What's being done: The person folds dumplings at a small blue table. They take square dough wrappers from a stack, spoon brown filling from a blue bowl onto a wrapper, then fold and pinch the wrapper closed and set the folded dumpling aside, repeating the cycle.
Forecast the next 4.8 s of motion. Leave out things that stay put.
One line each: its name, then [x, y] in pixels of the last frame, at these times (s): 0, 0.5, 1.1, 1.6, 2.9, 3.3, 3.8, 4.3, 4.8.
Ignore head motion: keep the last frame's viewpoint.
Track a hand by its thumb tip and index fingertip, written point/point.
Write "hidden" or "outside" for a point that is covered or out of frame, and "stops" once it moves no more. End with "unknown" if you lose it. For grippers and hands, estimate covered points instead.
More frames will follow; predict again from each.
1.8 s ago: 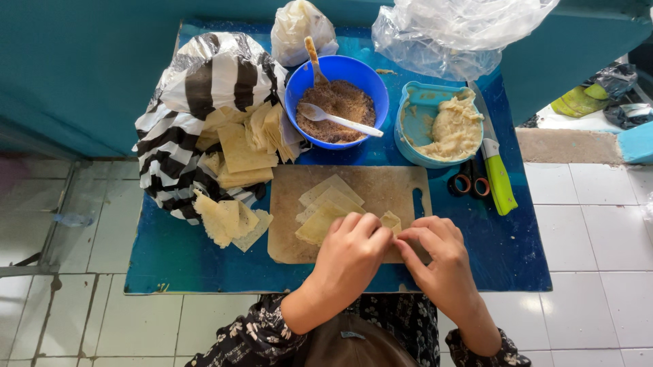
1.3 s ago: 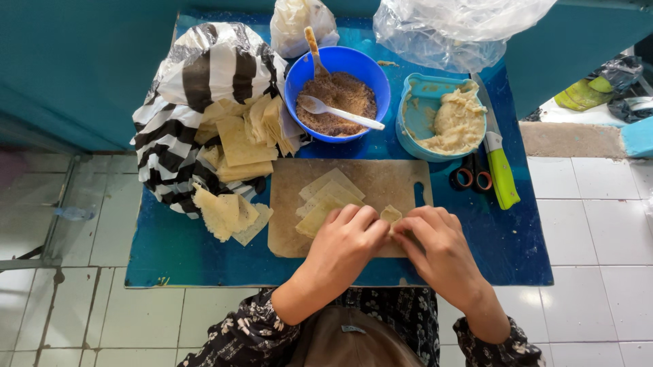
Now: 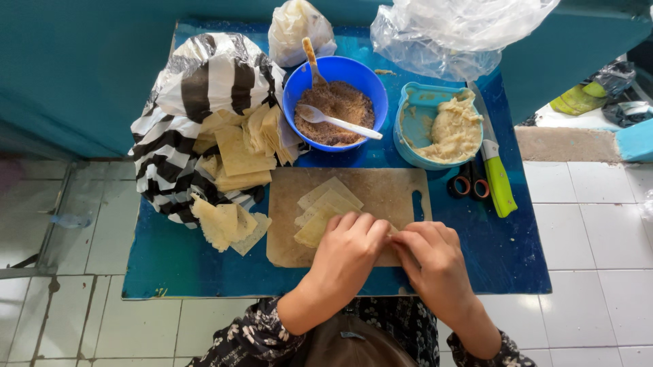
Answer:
square dough wrapper: [393, 233] [393, 229] [387, 217] [404, 187] hidden hidden hidden hidden hidden
square dough wrapper: [317, 228] [317, 228] [317, 228] [317, 228] [317, 228] [317, 228] [330, 229] [395, 241] [399, 239]
left hand: [380, 243]/[384, 234] [374, 250]/[383, 224] [325, 248]/[324, 225] [313, 247]/[304, 222] [316, 253]/[307, 229] [313, 243]/[308, 225] [321, 211]/[316, 208] [318, 218]/[313, 209] [379, 247]/[368, 240]
right hand: [397, 246]/[397, 234] [396, 244]/[395, 230] [393, 227]/[393, 206] [413, 199]/[418, 193] [447, 237]/[451, 229] [381, 252]/[378, 239] [376, 254]/[362, 231] [429, 261]/[422, 241] [400, 161]/[405, 145]

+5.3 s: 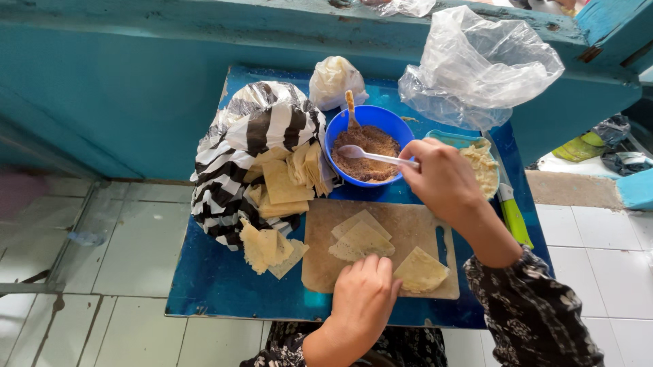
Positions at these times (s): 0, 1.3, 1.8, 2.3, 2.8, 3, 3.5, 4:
white plastic spoon: [377, 157] [433, 149] [467, 279] [429, 302] [417, 161] [370, 160] stops
right hand: [399, 165]/[403, 161] [464, 132]/[452, 139] [502, 283]/[487, 276] [444, 341]/[446, 334] [438, 161]/[434, 158] [413, 177]/[421, 154] [432, 277]/[438, 276] [427, 276]/[434, 274]

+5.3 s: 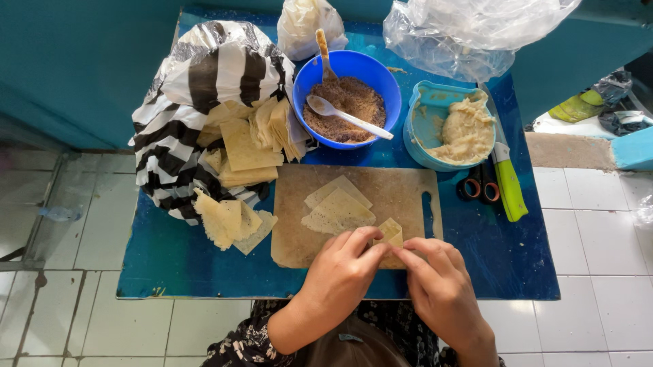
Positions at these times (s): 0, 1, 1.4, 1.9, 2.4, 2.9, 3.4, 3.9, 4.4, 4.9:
square dough wrapper: [390, 236] [389, 233] [385, 231] [385, 233] [384, 235] [384, 235] [378, 230] [460, 88] [465, 80] [470, 73]
square dough wrapper: [339, 211] [339, 211] [339, 211] [339, 211] [339, 211] [339, 211] [339, 211] [339, 211] [339, 211] [364, 227]
left hand: [372, 262]/[385, 245] [383, 246]/[376, 243] [376, 250]/[371, 245] [370, 230]/[367, 227] [367, 256]/[375, 236] [363, 266]/[377, 230] [367, 237]/[367, 206] [314, 220]/[301, 193] [324, 201]/[319, 198] [316, 204]/[314, 198]
right hand: [410, 269]/[400, 249] [397, 251]/[399, 244] [395, 248]/[396, 242] [389, 251]/[393, 240] [389, 253]/[394, 239] [394, 256]/[393, 231] [396, 245]/[389, 220] [482, 103]/[482, 97] [434, 182]/[425, 176] [408, 250]/[394, 229]

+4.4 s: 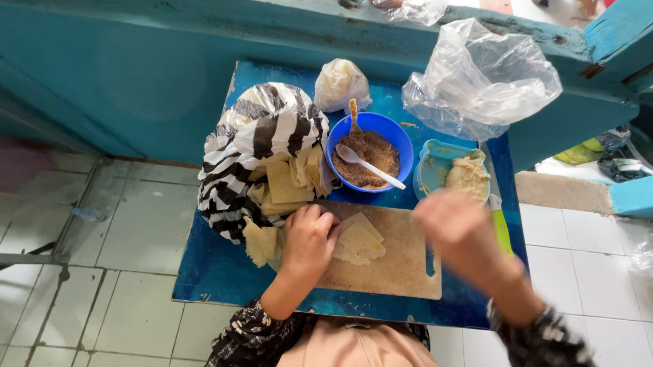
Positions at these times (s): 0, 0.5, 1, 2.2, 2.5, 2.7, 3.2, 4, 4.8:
white plastic spoon: [369, 167] [369, 167] [369, 167] [370, 152] [391, 157] [388, 158] [412, 162] [437, 192] [418, 297]
square dough wrapper: [467, 141] [471, 135] [475, 129] stops
square dough wrapper: [359, 244] [375, 255] [401, 265] stops
left hand: [339, 228]/[336, 225] [334, 231]/[333, 226] [372, 262]/[363, 257] [381, 267]/[377, 261] [378, 270]/[377, 260] [381, 270]/[377, 258] [380, 270]/[380, 256] [377, 273]/[378, 256] [381, 270]/[382, 252]
right hand: [437, 222]/[429, 216] [410, 278]/[399, 258] [430, 256]/[425, 239] [378, 142]/[368, 147] [392, 156]/[391, 153] [386, 158]/[386, 158] [426, 146]/[413, 156] [467, 185]/[453, 186] [434, 330]/[425, 315]

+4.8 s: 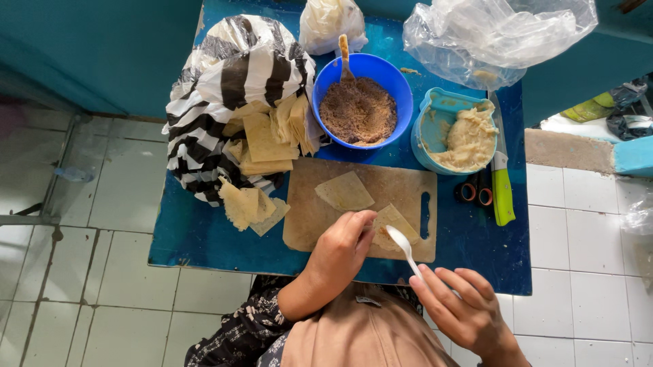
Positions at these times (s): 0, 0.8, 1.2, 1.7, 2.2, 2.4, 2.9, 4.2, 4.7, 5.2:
white plastic spoon: [410, 259] [362, 119] stops
square dough wrapper: [393, 228] [395, 228] [394, 230] [392, 226] [392, 225] [392, 222] [389, 223] [388, 219] stops
left hand: [372, 233]/[374, 214] [380, 238]/[378, 226] [382, 239]/[380, 232] [383, 240]/[380, 230] [383, 241]/[382, 227] [381, 242]/[386, 229] [380, 254]/[385, 234] [378, 221]/[373, 216] [372, 230]/[380, 222] [379, 222]/[385, 205]
right hand: [424, 291]/[416, 277] [415, 226]/[424, 223] [415, 239]/[421, 238] [403, 238]/[414, 231] [405, 237]/[404, 228] [398, 237]/[400, 229] [399, 240]/[400, 235] [394, 239]/[396, 230] [395, 239]/[399, 220] [390, 230]/[391, 217]

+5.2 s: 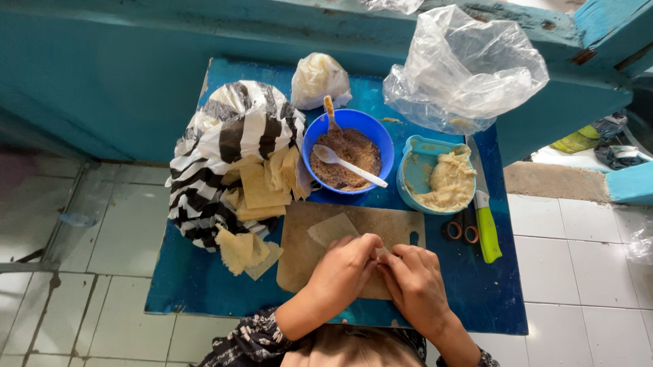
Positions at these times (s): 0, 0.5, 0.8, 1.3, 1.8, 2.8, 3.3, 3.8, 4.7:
white plastic spoon: [349, 166] [349, 166] [349, 166] [349, 166] [349, 166] [363, 158] [386, 167] [411, 172] [385, 288]
square dough wrapper: [382, 254] [384, 252] [377, 244] [488, 90] hidden hidden hidden hidden hidden
square dough wrapper: [333, 229] [333, 229] [338, 232] [345, 235] [356, 236] [365, 267] [365, 267] [365, 267] [362, 262]
left hand: [373, 262]/[378, 245] [366, 275]/[377, 244] [343, 255]/[354, 224] [333, 236]/[328, 230] [345, 240]/[350, 223] [362, 263]/[363, 246] [353, 258]/[354, 241] [348, 259]/[348, 241] [344, 267]/[344, 244]
right hand: [385, 270]/[385, 256] [393, 268]/[392, 246] [390, 260]/[386, 240] [480, 96]/[490, 105] [377, 184]/[392, 169] [384, 146]/[373, 150] [405, 162]/[394, 164] [450, 166]/[432, 166] [410, 332]/[404, 316]

